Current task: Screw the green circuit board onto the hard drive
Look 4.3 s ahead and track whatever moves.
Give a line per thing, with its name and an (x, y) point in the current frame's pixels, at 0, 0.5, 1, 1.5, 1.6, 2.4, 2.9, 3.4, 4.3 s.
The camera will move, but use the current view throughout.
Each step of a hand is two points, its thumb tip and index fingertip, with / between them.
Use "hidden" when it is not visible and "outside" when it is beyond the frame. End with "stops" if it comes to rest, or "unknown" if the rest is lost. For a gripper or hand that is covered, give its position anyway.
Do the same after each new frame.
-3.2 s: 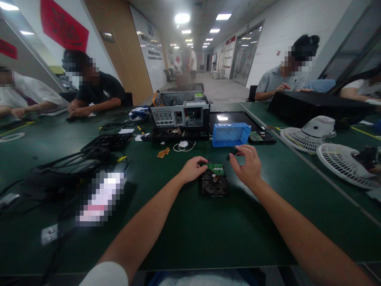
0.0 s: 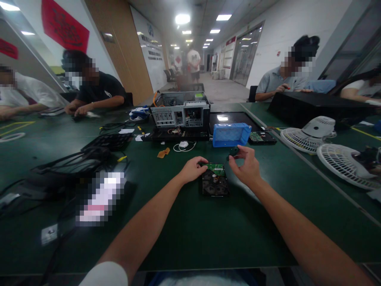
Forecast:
right hand: (230, 158)/(239, 146) (230, 156)/(238, 145) (232, 155)/(239, 146) (236, 154)/(239, 147) (236, 154)/(240, 147) (239, 153)/(240, 147) (237, 154)/(239, 147) (235, 156)/(237, 146) (233, 156)/(238, 147)

